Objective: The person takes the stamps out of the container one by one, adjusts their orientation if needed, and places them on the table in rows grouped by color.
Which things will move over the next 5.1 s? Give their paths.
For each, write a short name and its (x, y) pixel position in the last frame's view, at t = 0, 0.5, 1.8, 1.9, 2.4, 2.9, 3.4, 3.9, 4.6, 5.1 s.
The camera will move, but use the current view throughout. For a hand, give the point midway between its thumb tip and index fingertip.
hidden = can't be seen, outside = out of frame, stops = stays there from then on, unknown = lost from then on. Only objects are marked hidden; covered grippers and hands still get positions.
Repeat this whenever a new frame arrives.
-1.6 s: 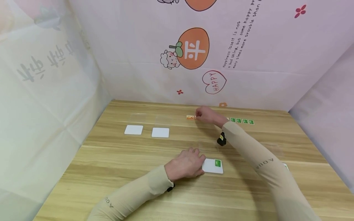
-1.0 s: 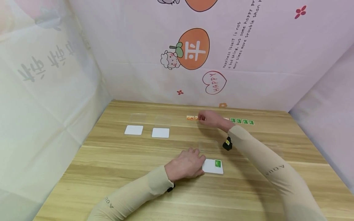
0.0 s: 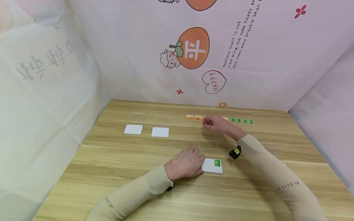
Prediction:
right hand: (207, 126) (209, 131) (214, 144) (214, 145) (216, 151) (217, 156) (219, 159) stops

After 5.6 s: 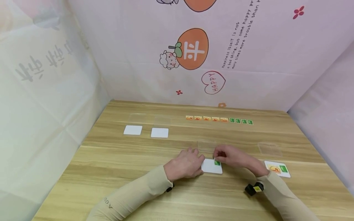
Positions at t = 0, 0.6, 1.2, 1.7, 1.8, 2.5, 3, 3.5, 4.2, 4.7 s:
green stamp: (217, 162) (219, 158) (223, 151) (224, 146) (224, 144) (230, 137) (235, 134) (239, 133) (244, 130) (246, 127)
right hand: (219, 159) (222, 157) (226, 150) (228, 144) (228, 143) (234, 134) (239, 133) (243, 130) (247, 127) (250, 125)

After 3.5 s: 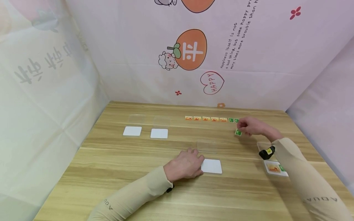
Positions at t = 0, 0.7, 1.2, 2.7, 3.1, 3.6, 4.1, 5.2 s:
green stamp: (238, 133) (243, 129) (245, 127) (254, 124) (255, 124) (255, 123) (255, 123) hidden
right hand: (242, 130) (246, 126) (249, 125) (258, 123) stops

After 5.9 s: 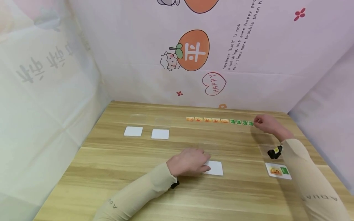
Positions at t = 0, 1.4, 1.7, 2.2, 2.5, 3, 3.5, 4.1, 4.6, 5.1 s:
left hand: (209, 167) (232, 159) (237, 160) (244, 162) (248, 163) (250, 167) (260, 170) (267, 170) (271, 169) (272, 168)
right hand: (257, 124) (266, 142) (270, 146) (277, 154) (278, 161) (278, 168) stops

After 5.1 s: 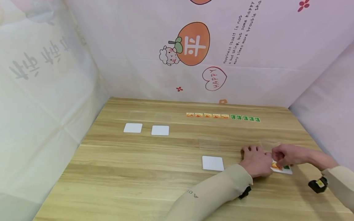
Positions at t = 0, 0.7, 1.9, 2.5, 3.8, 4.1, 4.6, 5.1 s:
orange and yellow stamp: (277, 166) (276, 164) (275, 157) (271, 151) (247, 141) (242, 139) (237, 136) (229, 133)
left hand: (273, 164) (273, 163) (265, 161) (254, 156) (233, 141) (227, 138) (215, 133) (205, 133)
right hand: (280, 164) (281, 162) (282, 156) (278, 150) (253, 140) (248, 137) (242, 134) (236, 132)

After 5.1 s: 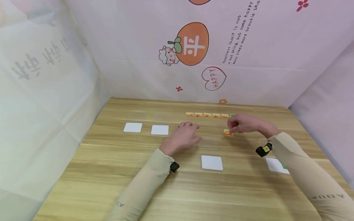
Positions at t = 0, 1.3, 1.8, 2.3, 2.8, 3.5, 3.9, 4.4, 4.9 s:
orange and yellow stamp: (228, 133) (208, 125) (198, 121) (190, 116) (184, 116) (181, 114) stops
left hand: (204, 132) (176, 124) (171, 122) (169, 120) (164, 120) (164, 121) unknown
right hand: (235, 132) (213, 124) (204, 120) (195, 117) (189, 115) (186, 112) stops

